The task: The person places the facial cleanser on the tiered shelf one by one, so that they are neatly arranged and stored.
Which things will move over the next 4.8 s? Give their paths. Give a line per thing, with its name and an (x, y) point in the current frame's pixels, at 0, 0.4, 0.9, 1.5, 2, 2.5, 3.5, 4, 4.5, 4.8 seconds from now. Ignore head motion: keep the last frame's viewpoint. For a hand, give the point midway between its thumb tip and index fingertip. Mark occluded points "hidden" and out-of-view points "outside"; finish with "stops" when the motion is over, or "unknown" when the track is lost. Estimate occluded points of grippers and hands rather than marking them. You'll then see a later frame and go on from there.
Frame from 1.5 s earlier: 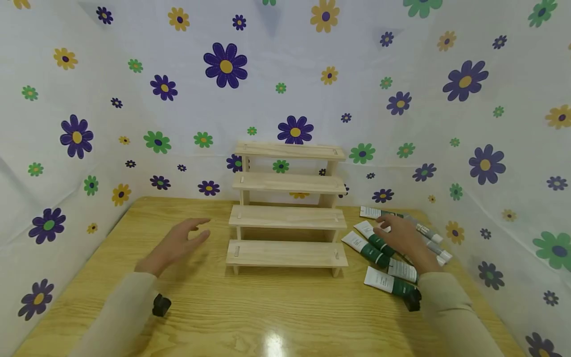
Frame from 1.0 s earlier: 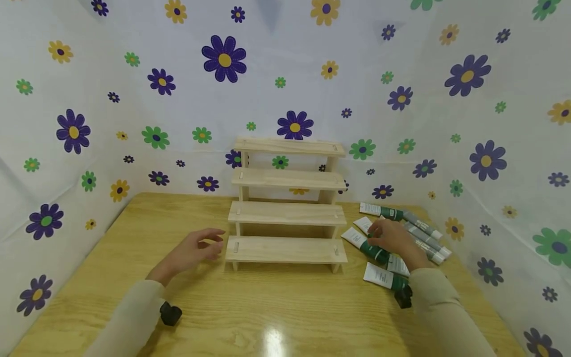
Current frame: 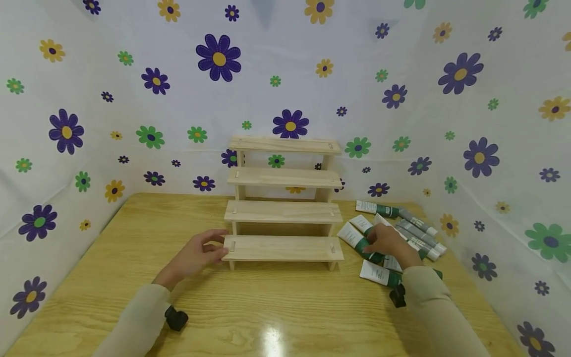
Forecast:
white and green cleanser tube: (360, 243) (360, 242) (365, 227) (369, 206) (364, 196) (355, 184) (335, 163) (323, 146) (303, 129) (294, 122)
right hand: (367, 243) (366, 244) (371, 232) (374, 212) (369, 201) (360, 189) (341, 168) (329, 153) (309, 137) (299, 131)

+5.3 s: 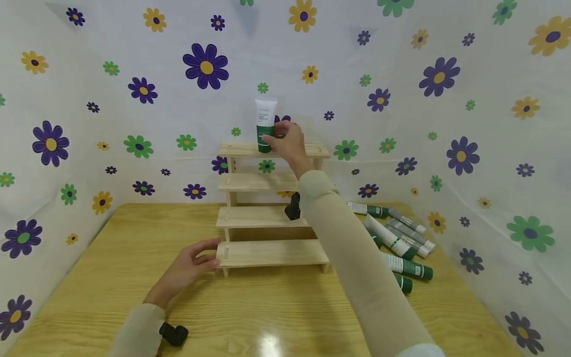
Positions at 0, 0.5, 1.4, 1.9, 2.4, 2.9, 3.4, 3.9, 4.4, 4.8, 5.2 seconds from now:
white and green cleanser tube: (265, 125) (250, 127) stops
right hand: (271, 133) (257, 135) (253, 135) (259, 136) (272, 148) (305, 176) (336, 204) (359, 230) (372, 252) (379, 257) (382, 260)

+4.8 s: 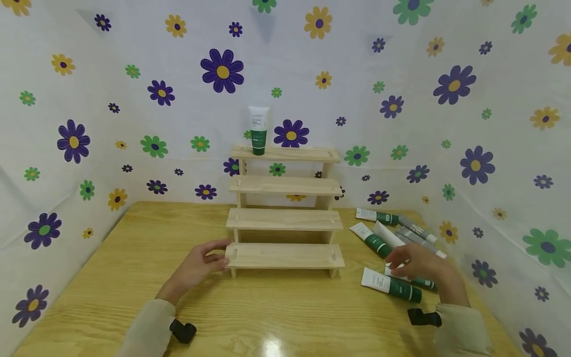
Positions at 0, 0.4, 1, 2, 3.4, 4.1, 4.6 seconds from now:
white and green cleanser tube: (391, 286) (391, 286) (383, 285) (382, 286) (364, 261) (359, 232) (346, 212)
right hand: (388, 264) (391, 268) (394, 273) (391, 281) (376, 259) (366, 230) (352, 214)

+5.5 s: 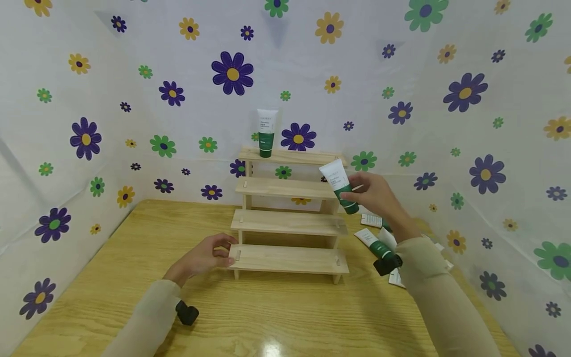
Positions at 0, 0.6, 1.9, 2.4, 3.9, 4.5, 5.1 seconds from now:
white and green cleanser tube: (341, 185) (335, 162) (315, 140) (308, 138) (301, 135) stops
right hand: (344, 189) (339, 164) (318, 143) (312, 141) (306, 138) stops

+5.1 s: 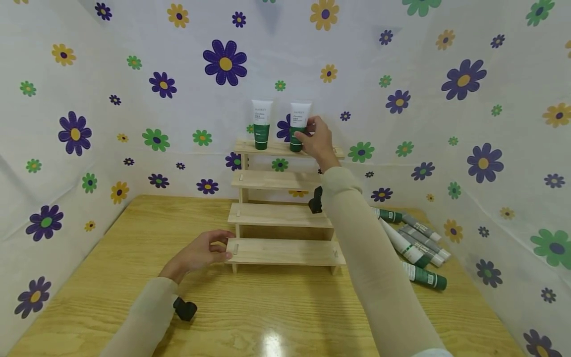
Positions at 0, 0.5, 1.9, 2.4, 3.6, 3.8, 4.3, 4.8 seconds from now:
right hand: (302, 130) (303, 130) (320, 145) (343, 164) (363, 197) (364, 202) (369, 214) (374, 223)

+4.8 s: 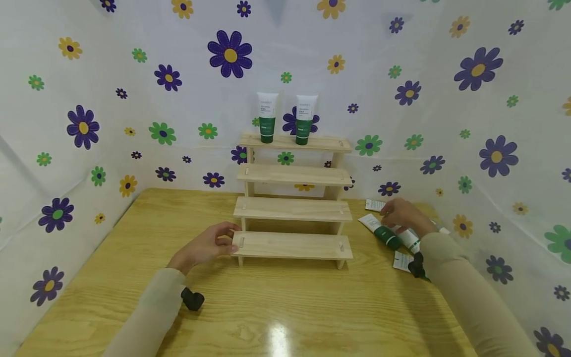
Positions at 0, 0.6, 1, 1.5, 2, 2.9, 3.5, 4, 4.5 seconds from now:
white and green cleanser tube: (380, 231) (379, 231) (378, 231) (376, 232) (374, 231) (374, 214) (372, 201) (372, 190) (372, 176)
right hand: (381, 218) (383, 227) (381, 229) (379, 232) (377, 231) (376, 215) (373, 202) (374, 193) (373, 178)

